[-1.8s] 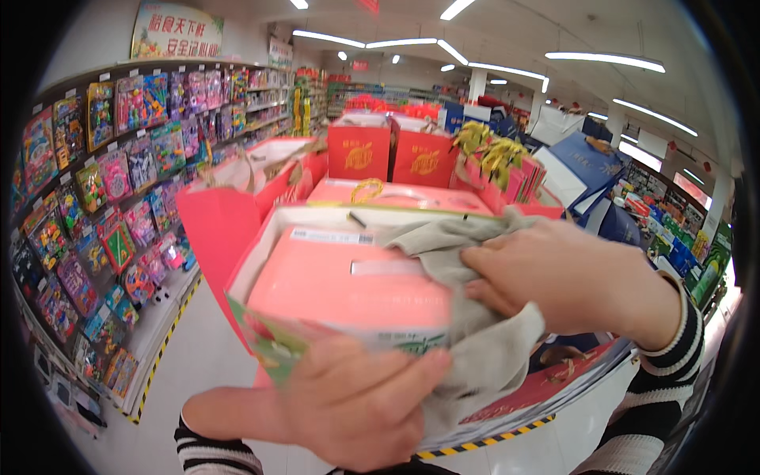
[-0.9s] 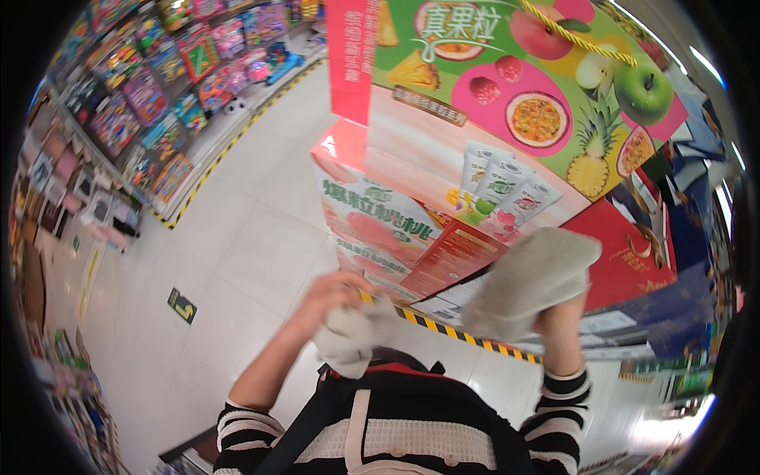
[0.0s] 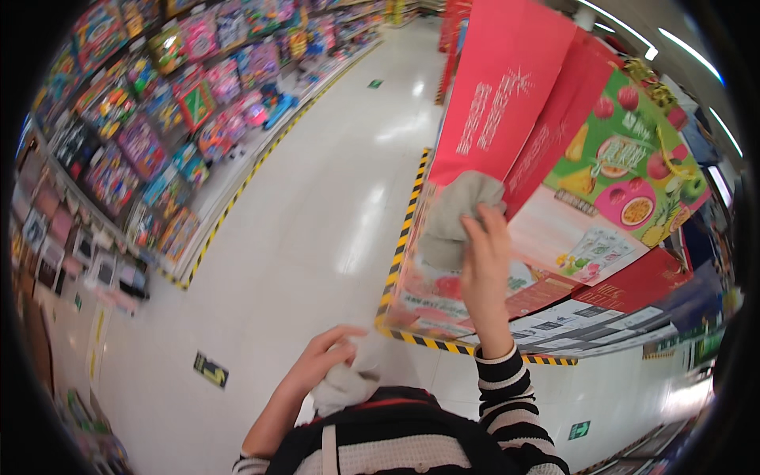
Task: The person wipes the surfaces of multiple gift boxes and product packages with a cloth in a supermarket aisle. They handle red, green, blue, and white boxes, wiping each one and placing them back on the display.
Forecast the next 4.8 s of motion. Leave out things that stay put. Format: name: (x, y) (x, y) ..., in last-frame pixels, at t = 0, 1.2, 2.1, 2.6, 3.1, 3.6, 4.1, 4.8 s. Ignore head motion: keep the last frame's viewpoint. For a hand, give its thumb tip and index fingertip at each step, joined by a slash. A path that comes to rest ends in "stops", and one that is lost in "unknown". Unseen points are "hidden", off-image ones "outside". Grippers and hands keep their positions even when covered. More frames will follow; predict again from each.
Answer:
gray cleaning cloth: (457, 220) (567, 229) (497, 43) (529, 40) outside (638, 55) (621, 133) (640, 99)
white cleaning cloth: (344, 388) (459, 18) hidden hidden hidden hidden hidden hidden
pink peach-print gift bag with pink box: (499, 95) (515, 72) (492, 72) (502, 76) (509, 74) (513, 71) (517, 72) (536, 75)
left hand: (354, 349)/(366, 333) (480, 6)/(495, 3) (432, 28)/(436, 20) (455, 24)/(456, 12) (442, 28)/(444, 18) (438, 23)/(436, 19) (433, 19)/(440, 16) (467, 24)/(467, 10)
right hand: (474, 251)/(468, 223) (578, 245)/(608, 247) (478, 20)/(492, 27) (520, 33)/(534, 52) outside (646, 30)/(649, 26) (615, 115)/(614, 108) (646, 105)/(642, 107)

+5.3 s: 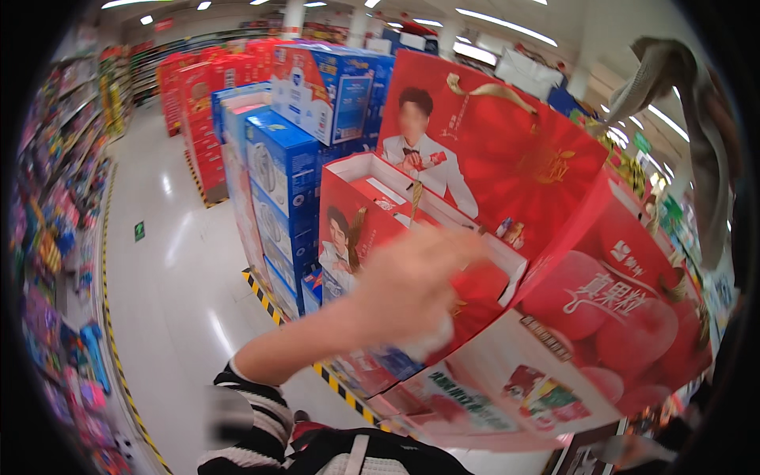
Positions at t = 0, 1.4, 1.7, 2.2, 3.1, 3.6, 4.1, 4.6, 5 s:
gray cleaning cloth: hidden (357, 184) (387, 175) (473, 252) (472, 247) (589, 104) (532, 135) (385, 87) (520, 165)
white cleaning cloth: (430, 336) hidden (330, 237) (345, 206) (378, 141) hidden hidden hidden hidden
red portrait gift bag with red box: (493, 160) (493, 160) (493, 160) (493, 160) (516, 159) (490, 172) (474, 181) (494, 176) (476, 167)
left hand: (442, 278)/(482, 254) (329, 262)/(336, 259) (340, 277)/(354, 266) (354, 256)/(356, 256) (442, 92)/(447, 55) (381, 134)/(384, 124) (384, 157)/(380, 136) (378, 137)/(387, 122) (392, 143)/(388, 118)

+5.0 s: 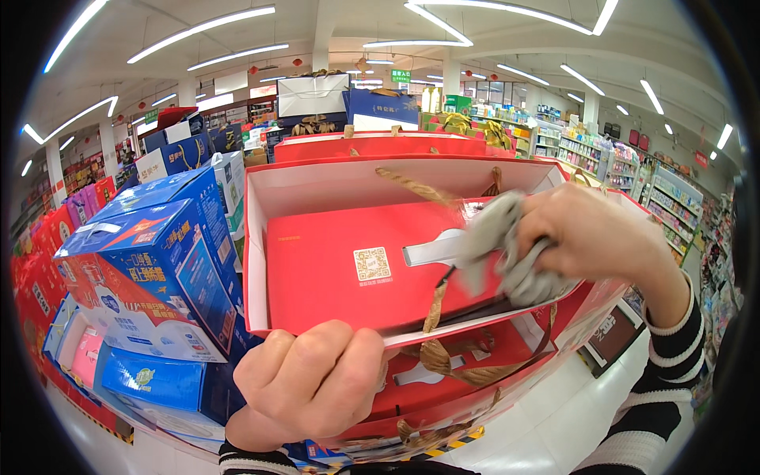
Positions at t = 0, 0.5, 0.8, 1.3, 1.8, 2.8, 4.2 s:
gray cleaning cloth: (511, 249) (421, 218) (325, 205) (513, 108) (477, 405) hidden (68, 381)
white cleaning cloth: hidden (373, 350) (361, 341) (335, 300) outside hidden hidden
red portrait gift bag with red box: (398, 255) (405, 236) (406, 242) (423, 217) (401, 245) (401, 245) hidden
left hand: (385, 348)/(368, 333) (370, 291)/(358, 284) (358, 262)/(350, 251) (337, 199)/(338, 158) unknown
right hand: (543, 259)/(528, 257) (386, 194)/(374, 190) (354, 229)/(338, 214) (560, 105)/(541, 87) (521, 429)/(541, 407) outside (73, 369)/(74, 366)

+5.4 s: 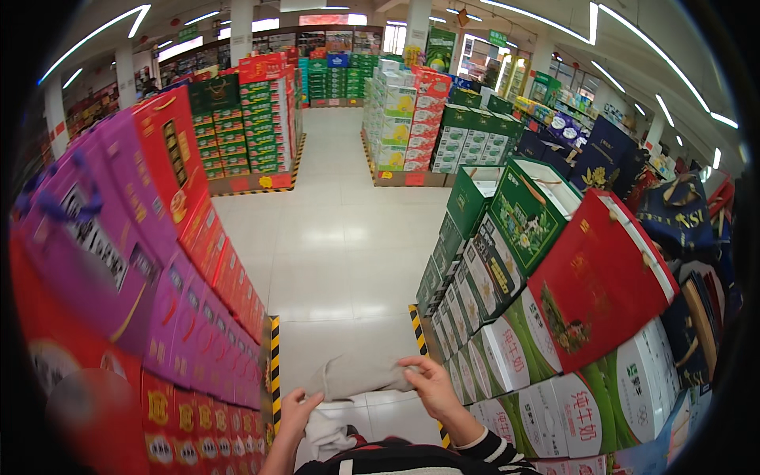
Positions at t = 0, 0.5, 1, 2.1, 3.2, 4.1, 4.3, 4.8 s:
gray cleaning cloth: (356, 376) (366, 238) (356, 177) (393, 109) (395, 90) (404, 84) (425, 71) (427, 80)
white cleaning cloth: (327, 436) (335, 261) (328, 191) (378, 111) (391, 88) (390, 89) (401, 82) (407, 79)
left hand: (321, 395)/(316, 399) (335, 236)/(333, 235) (326, 173)/(325, 174) (382, 109)/(382, 108) (389, 87)/(388, 84) (387, 86)/(388, 86) (397, 81)/(401, 78) (417, 80)/(419, 76)
right hand: (401, 378)/(399, 360) (401, 250)/(401, 241) (377, 164)/(375, 166) (395, 112)/(397, 111) (393, 93)/(392, 89) (408, 87)/(405, 83) (428, 72)/(425, 68) (432, 81)/(429, 80)

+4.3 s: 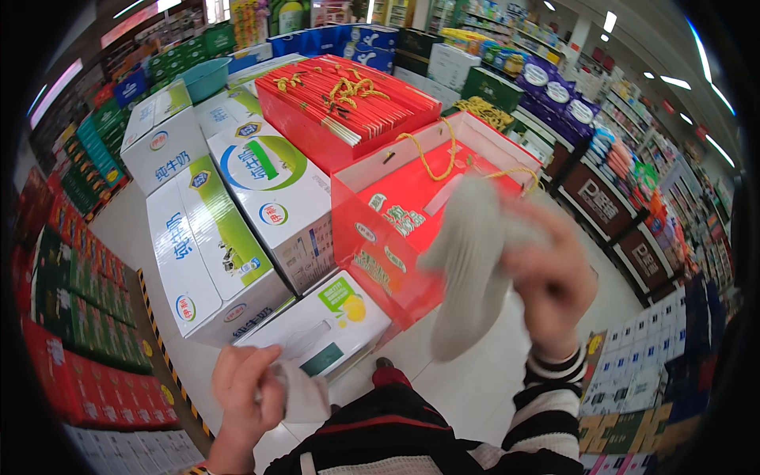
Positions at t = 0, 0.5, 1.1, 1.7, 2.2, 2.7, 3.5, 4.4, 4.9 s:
gray cleaning cloth: (471, 261) (404, 197) (429, 275) (439, 166) (422, 262) (319, 61) (211, 143) (190, 216) (210, 249)
white cleaning cloth: (299, 394) (318, 351) (347, 288) hidden hidden (327, 301) (311, 298) (147, 276) (203, 148)
left hand: (267, 374)/(273, 348) (386, 304)/(396, 274) (386, 300)/(401, 280) (376, 309)/(391, 292) (387, 299)/(403, 274) (311, 265)/(308, 228) (297, 260)/(291, 228) (99, 238)/(97, 240) (225, 224)/(198, 188)
right hand: (494, 270)/(475, 252) (437, 203)/(408, 189) (471, 264)/(458, 264) (464, 167)/(450, 161) (480, 257)/(461, 257) (370, 84)/(339, 69) (229, 156)/(214, 153) (196, 213)/(173, 195) (245, 135)/(214, 116)

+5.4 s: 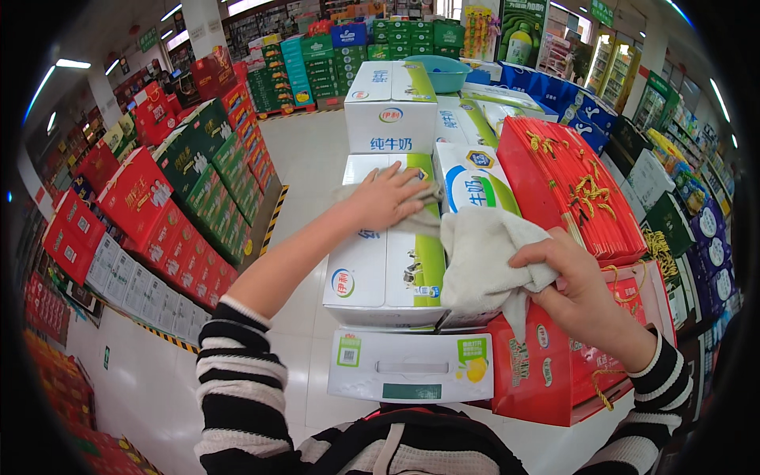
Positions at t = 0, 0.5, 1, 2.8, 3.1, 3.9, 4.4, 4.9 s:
gray cleaning cloth: (398, 204) (382, 242) (390, 235) (359, 325) (276, 356) (179, 335) (191, 234) (211, 176)
white cleaning cloth: (489, 264) (490, 276) (462, 251) (453, 364) (429, 390) (182, 316) (202, 220) (223, 161)
left hand: (419, 207)/(423, 186) (364, 233)/(385, 224) (385, 246)/(384, 192) (368, 348)/(383, 298) (283, 370)/(275, 320) (164, 331)/(182, 309) (185, 228)/(194, 225) (195, 179)/(212, 182)
right hand: (537, 285)/(520, 265) (528, 281)/(527, 257) (463, 282)/(453, 253) (450, 369)/(462, 339) (425, 394)/(437, 367) (184, 325)/(182, 303) (193, 239)/(193, 217) (215, 163)/(216, 164)

